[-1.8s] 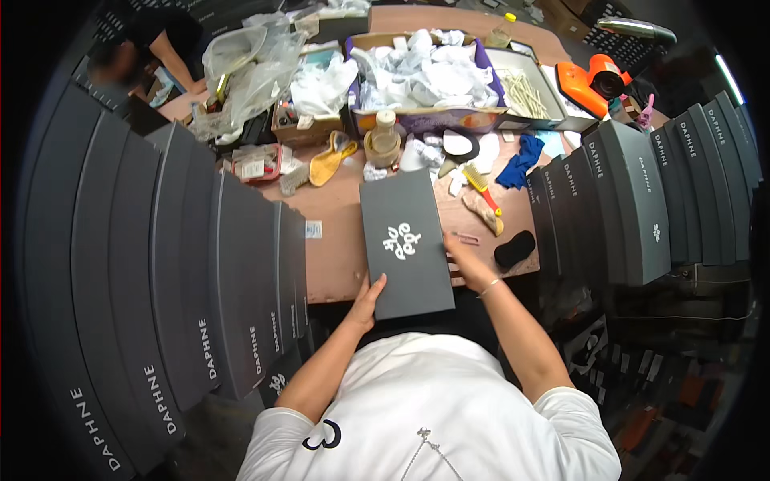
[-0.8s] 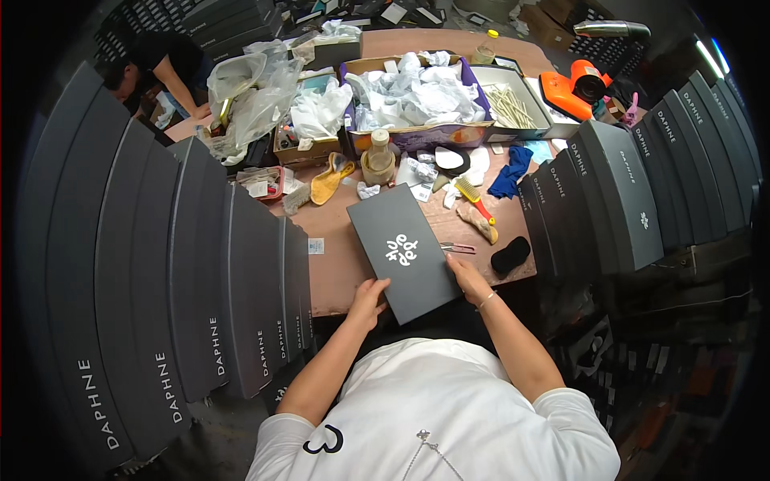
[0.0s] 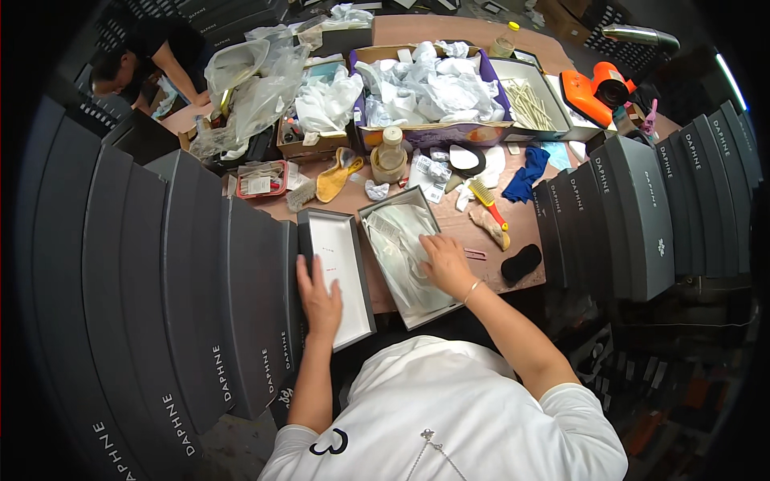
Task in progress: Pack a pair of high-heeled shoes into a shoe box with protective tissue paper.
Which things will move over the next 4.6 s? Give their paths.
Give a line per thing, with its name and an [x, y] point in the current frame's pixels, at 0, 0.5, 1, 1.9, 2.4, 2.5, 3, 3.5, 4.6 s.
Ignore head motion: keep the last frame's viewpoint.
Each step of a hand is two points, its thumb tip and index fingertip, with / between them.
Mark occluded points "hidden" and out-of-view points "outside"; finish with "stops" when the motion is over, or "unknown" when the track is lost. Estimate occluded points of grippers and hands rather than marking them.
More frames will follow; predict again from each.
green high-heeled shoe: hidden hidden hidden [381, 237] [381, 253] [382, 254] [383, 259] [356, 243] [442, 272]
white tissue shoe bag: [405, 249] [415, 251] [400, 244] [389, 309] [383, 317] [383, 318] [393, 309] [391, 298] [439, 265]
left hand: [333, 281]/[313, 254] [419, 308]/[421, 288] [400, 267]/[420, 262] [391, 279]/[414, 267] [396, 299]/[419, 291] [396, 300]/[419, 292] [377, 290]/[398, 283] [376, 272]/[400, 264] [417, 303]/[403, 259]
right hand: [421, 265]/[421, 238] [438, 231]/[435, 227] [425, 277]/[436, 240] [412, 282]/[409, 237] [401, 302]/[402, 289] [401, 303]/[402, 290] [446, 287]/[446, 281] [440, 336]/[436, 330] [488, 223]/[483, 221]

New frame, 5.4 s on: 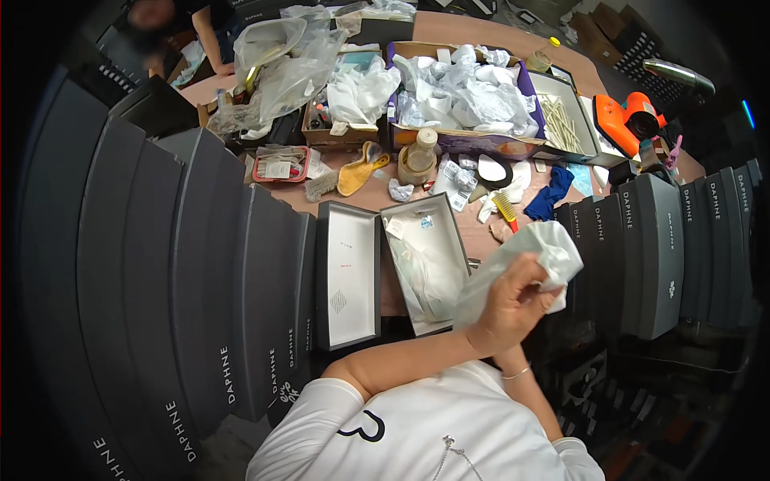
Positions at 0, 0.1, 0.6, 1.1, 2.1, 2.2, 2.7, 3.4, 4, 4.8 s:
dark grey shoe box base: [427, 265] [427, 265] [427, 265] [427, 265] [592, 253] [631, 253] [676, 261] stops
dark grey shoe box lid: [349, 275] [349, 275] [349, 275] [397, 270] [603, 251] [645, 251] [705, 260] stops
white tissue shoe bag: [520, 271] [529, 270] [422, 252] [433, 252] hidden hidden hidden hidden hidden hidden
dark grey shoe box base: [113, 283] [113, 283] [113, 283] [113, 283] [113, 283] [113, 283] [113, 283] [386, 294] [437, 272] [442, 268]
dark grey shoe box lid: [60, 259] [60, 259] [60, 259] [60, 259] [60, 259] [60, 259] [60, 259] [498, 271] [435, 265] [366, 245]
left hand: [554, 290]/[545, 283] [560, 304]/[557, 288] [406, 276]/[405, 262] [369, 294]/[352, 269] [482, 314]/[498, 270] [505, 331]/[527, 276] [485, 326]/[493, 279] [275, 343]/[384, 292] [402, 278]/[398, 273] [341, 269]/[334, 257]
right hand: [487, 310]/[506, 276] [487, 309]/[504, 279] [441, 290]/[448, 262] [384, 272]/[401, 245] [608, 320]/[612, 277] [659, 318]/[655, 283] unknown

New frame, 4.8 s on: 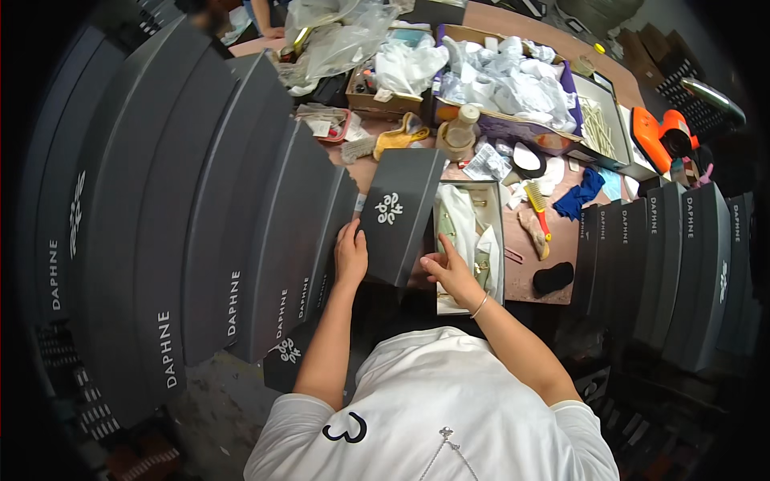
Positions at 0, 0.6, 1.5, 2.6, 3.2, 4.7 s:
dark grey shoe box base: [468, 247] [470, 248] [416, 246] [480, 235] stops
dark grey shoe box lid: [396, 213] [472, 239] [420, 239] [410, 224] stops
yellow stained rag: [397, 138] [397, 138] [397, 138] [463, 247] [448, 289] [384, 118]
left hand: [367, 232]/[362, 220] [438, 257]/[431, 247] [401, 293]/[383, 273] [439, 255]/[435, 234] [399, 278]/[382, 249] [402, 279]/[393, 273]
right hand: [419, 262]/[439, 235] [504, 275]/[505, 262] [457, 272]/[460, 256] [478, 230]/[470, 217] [426, 313]/[412, 300] [384, 149]/[384, 124]

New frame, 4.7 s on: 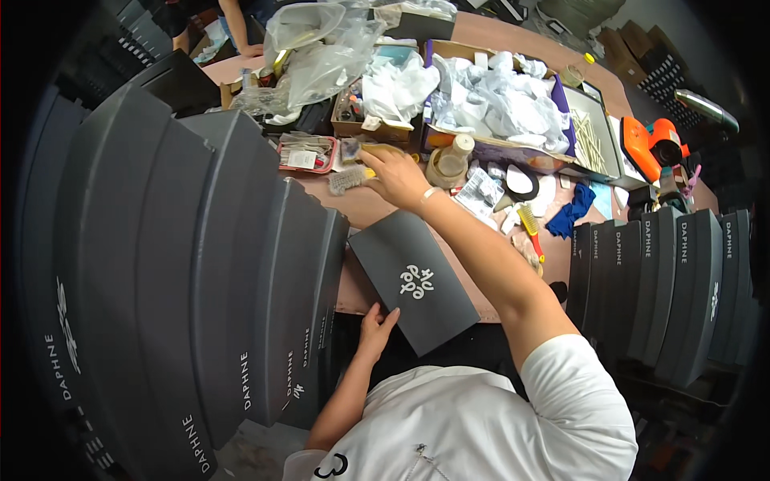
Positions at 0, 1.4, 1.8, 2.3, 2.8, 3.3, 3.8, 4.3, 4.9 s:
green high-heeled shoe with gold chain: hidden [481, 271] [446, 330] [459, 320] [460, 323] [465, 323] [441, 311] [402, 263] [403, 257]
green high-heeled shoe with gold chain: hidden [463, 331] [463, 331] [463, 331] [463, 331] [463, 331] [463, 331] [441, 285] [422, 302]
crumpled white tissue wad: hidden hidden hidden hidden hidden hidden hidden [440, 282] [418, 287]
yellow stained rag: [367, 150] [381, 156] stops
left hand: [397, 312]/[388, 304] [438, 319]/[438, 307] [422, 258]/[439, 271] [427, 322]/[444, 309] [439, 326]/[447, 314] [435, 334]/[440, 306] [414, 328]/[422, 305] [403, 288]/[395, 272] [401, 279]/[410, 268]
right hand: [370, 185]/[368, 159] [477, 252]/[484, 230] [448, 319]/[438, 309] [460, 313]/[448, 294] [449, 310]/[458, 295] [444, 292]/[472, 247] [423, 282]/[437, 246] [434, 329]/[448, 323] [447, 293]/[452, 283]

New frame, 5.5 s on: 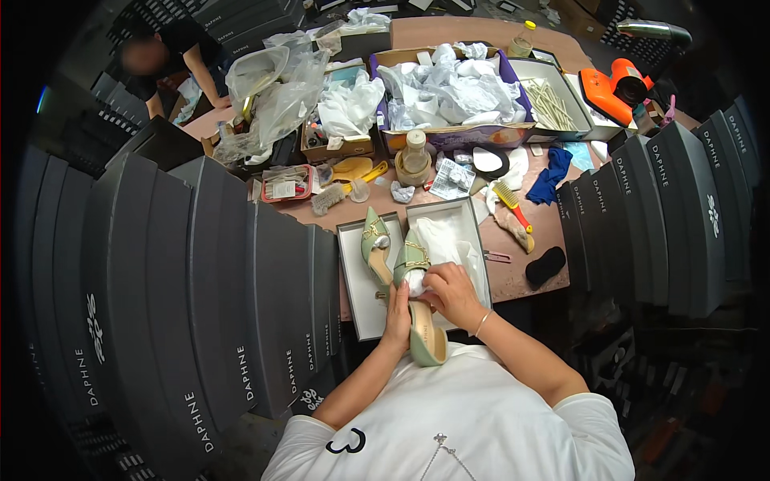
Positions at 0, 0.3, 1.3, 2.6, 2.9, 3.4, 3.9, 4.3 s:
green high-heeled shoe with gold chain: [377, 250] [377, 250] [376, 269] [396, 286] [428, 278] [430, 297] [433, 261] [456, 270]
green high-heeled shoe with gold chain: [420, 297] [430, 298] [435, 268] [432, 252] stops
crumpled white tissue wad: [416, 283] [430, 278] [434, 263] hidden [429, 250] stops
left hand: [399, 280]/[413, 274] [418, 282]/[435, 284] [389, 287]/[367, 271] [419, 299]/[419, 275] [424, 313]/[422, 280] [436, 284]/[428, 256] [403, 231]/[437, 239] [426, 256]/[453, 256]
right hand: [423, 297]/[426, 283] [428, 286]/[435, 245] [432, 302]/[444, 257] [456, 289]/[466, 243] [440, 296]/[444, 243] [434, 287]/[433, 260] [511, 228]/[516, 217] [520, 213]/[531, 193]

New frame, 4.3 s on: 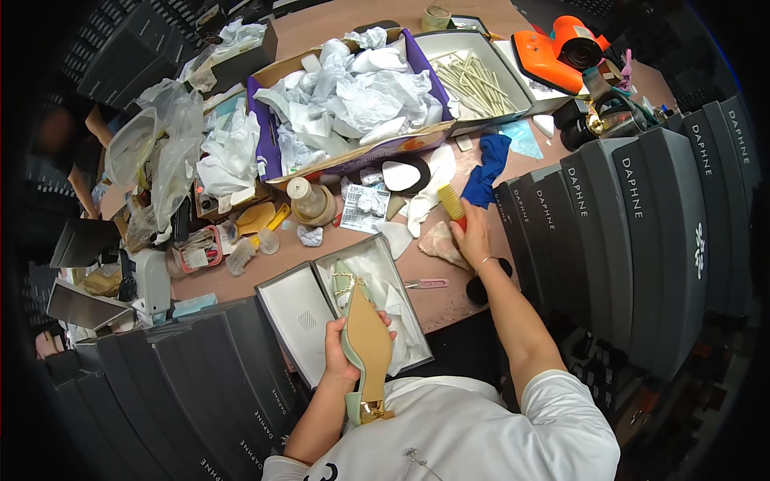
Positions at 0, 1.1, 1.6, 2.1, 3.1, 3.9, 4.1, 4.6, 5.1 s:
green high-heeled shoe with gold chain: [367, 349] [332, 373] [329, 374] [328, 382] [344, 391] [339, 395] [339, 399] [337, 396] [333, 396]
pinkish beige cloth: [442, 245] [337, 218] [316, 199] [401, 204] [356, 394] [347, 386] [357, 405] [335, 407] [350, 391]
clear plastic bottle with white cap: [308, 200] [308, 200] [302, 206] [370, 181] [305, 211] stops
left hand: [342, 319]/[374, 307] [313, 327]/[345, 320] [311, 334]/[341, 326] [312, 339]/[338, 329] [325, 343]/[344, 320] [308, 357]/[328, 333] [314, 357]/[334, 335] [311, 355]/[333, 334] [308, 351]/[330, 331]
right hand: [453, 223]/[463, 198] [358, 230]/[322, 205] [326, 200]/[299, 177] [412, 174]/[422, 159] [363, 379]/[346, 374] [354, 381]/[344, 376] [365, 402]/[354, 398] [350, 408]/[337, 407] [362, 402]/[353, 400]

